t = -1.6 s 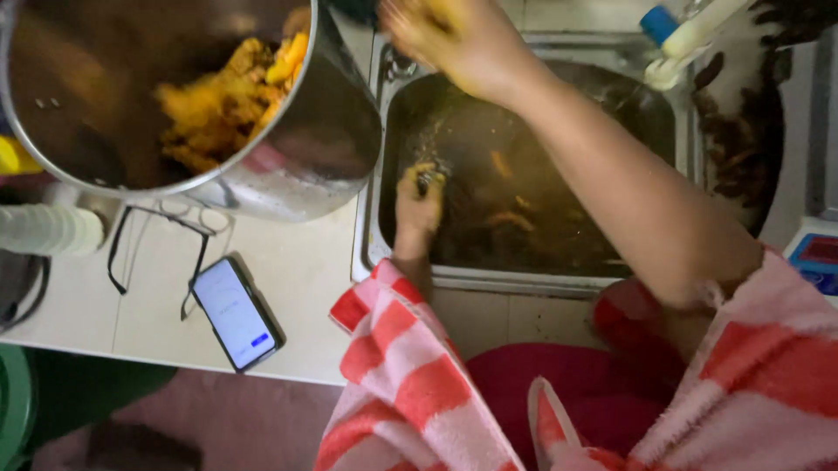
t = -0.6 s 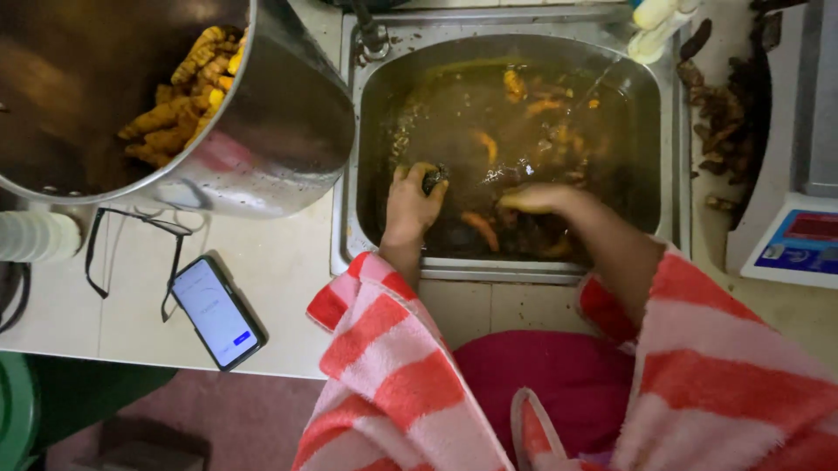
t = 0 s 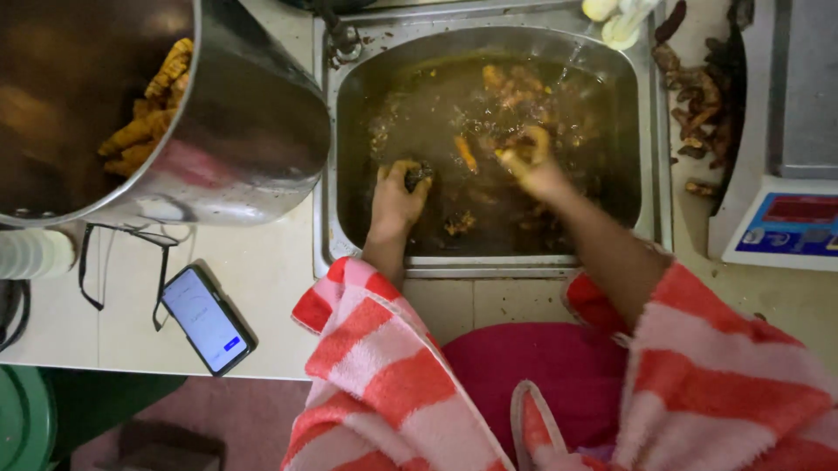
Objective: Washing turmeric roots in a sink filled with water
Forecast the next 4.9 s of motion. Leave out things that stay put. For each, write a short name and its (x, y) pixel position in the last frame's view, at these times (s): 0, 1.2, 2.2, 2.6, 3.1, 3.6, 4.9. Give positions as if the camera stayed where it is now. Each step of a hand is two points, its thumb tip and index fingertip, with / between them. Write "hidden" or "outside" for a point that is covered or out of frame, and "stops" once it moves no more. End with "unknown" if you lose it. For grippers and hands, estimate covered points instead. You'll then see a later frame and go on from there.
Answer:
steel wool scrubber: (418, 175) (428, 163) (457, 132) (478, 202) (495, 148) (526, 157) (534, 168)
handful of turmeric roots: (519, 145) (504, 179) (499, 183) (506, 177) (516, 170) hidden (512, 155)
left hand: (428, 179)/(416, 165) (434, 154)/(423, 140) (470, 134)/(450, 125) (476, 211)/(477, 198) (510, 148)/(504, 129) (528, 162)/(519, 142) (543, 169)/(534, 160)
right hand: (503, 154)/(527, 135) (513, 136)/(479, 152) (512, 138)/(496, 150) (490, 227)/(477, 190) (509, 144)/(503, 161) (520, 135)/(504, 145) (533, 141)/(517, 143)

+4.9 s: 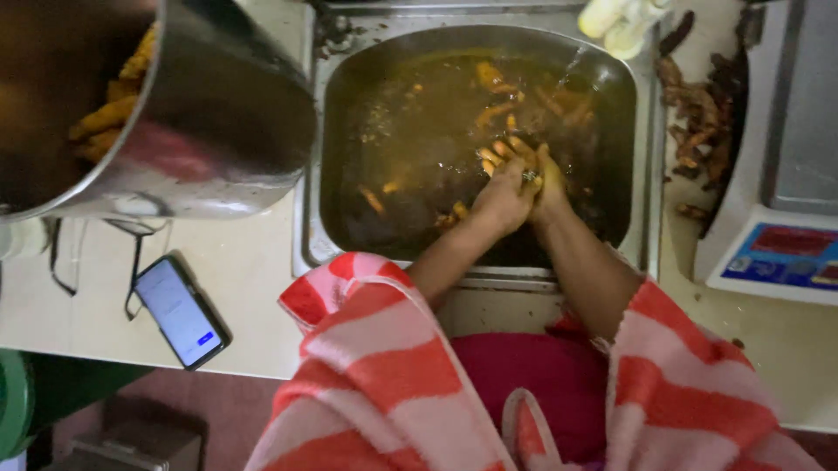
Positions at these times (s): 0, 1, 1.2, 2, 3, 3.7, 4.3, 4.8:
steel wool scrubber: (528, 174) (504, 160) (495, 155) hidden (467, 160) (519, 160) (479, 158) (472, 154)
handful of turmeric roots: (508, 157) (509, 172) (509, 176) (511, 163) (507, 174) (531, 168) (501, 172) (494, 175)
left hand: (537, 176)/(529, 166) (508, 165)/(501, 151) (502, 161)/(498, 150) (472, 166)/(471, 142) (477, 153)/(473, 142) (512, 168)/(520, 155) (491, 161)/(488, 150) (485, 160)/(486, 157)
right hand: (530, 144)/(513, 145) (508, 143)/(496, 148) (511, 147)/(498, 153) (521, 139)/(505, 133) (516, 150)/(517, 156) (521, 141)/(503, 153) (493, 170)/(509, 158) (489, 177)/(484, 161)

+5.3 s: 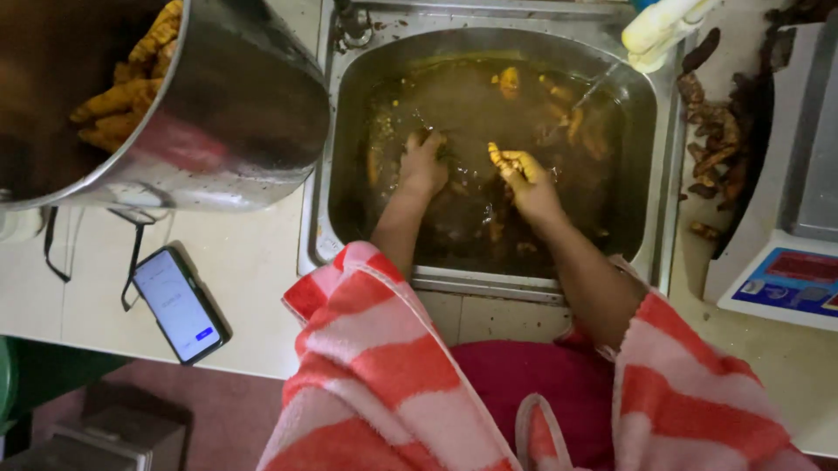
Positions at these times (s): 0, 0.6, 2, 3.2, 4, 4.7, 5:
steel wool scrubber: (439, 149) (517, 171) (455, 153) hidden hidden hidden (480, 151)
handful of turmeric roots: (503, 161) hidden hidden (522, 163) (533, 165) (519, 165) (521, 162)
left hand: (447, 158)/(445, 142) (513, 173)/(519, 158) (453, 166)/(453, 145) (482, 133)/(472, 111) (515, 169)/(528, 149) (440, 138)/(448, 114) (495, 155)/(483, 144)
right hand: (504, 166)/(499, 157) (510, 163)/(506, 169) (469, 220)/(473, 205) (544, 143)/(511, 135) (534, 125)/(517, 138) (544, 136)/(514, 132) (539, 138)/(507, 132)

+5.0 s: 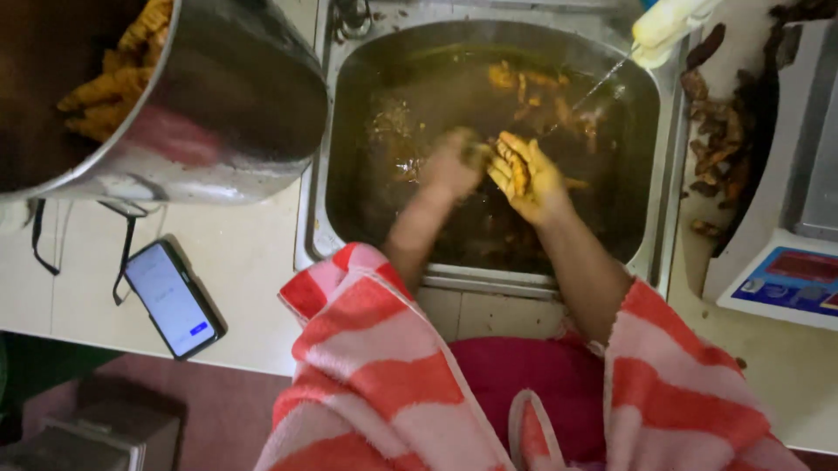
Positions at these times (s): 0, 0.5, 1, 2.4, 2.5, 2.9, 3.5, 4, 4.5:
steel wool scrubber: (474, 154) (489, 172) (505, 192) (517, 167) (500, 163) (437, 148) (504, 150) stops
handful of turmeric roots: (515, 166) (520, 161) (526, 155) (523, 163) (513, 173) (520, 164) (519, 174) (529, 155) (516, 170)
left hand: (489, 159)/(478, 147) (531, 172)/(531, 156) (521, 181)/(517, 177) (525, 177)/(514, 167) (494, 157)/(485, 140) (445, 162)/(448, 143) (523, 154)/(502, 142) (528, 172)/(521, 152) (496, 138)/(493, 137)
right hand: (533, 142)/(501, 136) (515, 155)/(505, 164) (542, 138)/(514, 133) (516, 148)/(507, 152) (510, 155)/(499, 160) (517, 150)/(511, 151) (521, 152)/(519, 163) (516, 150)/(510, 131) (515, 140)/(509, 134)

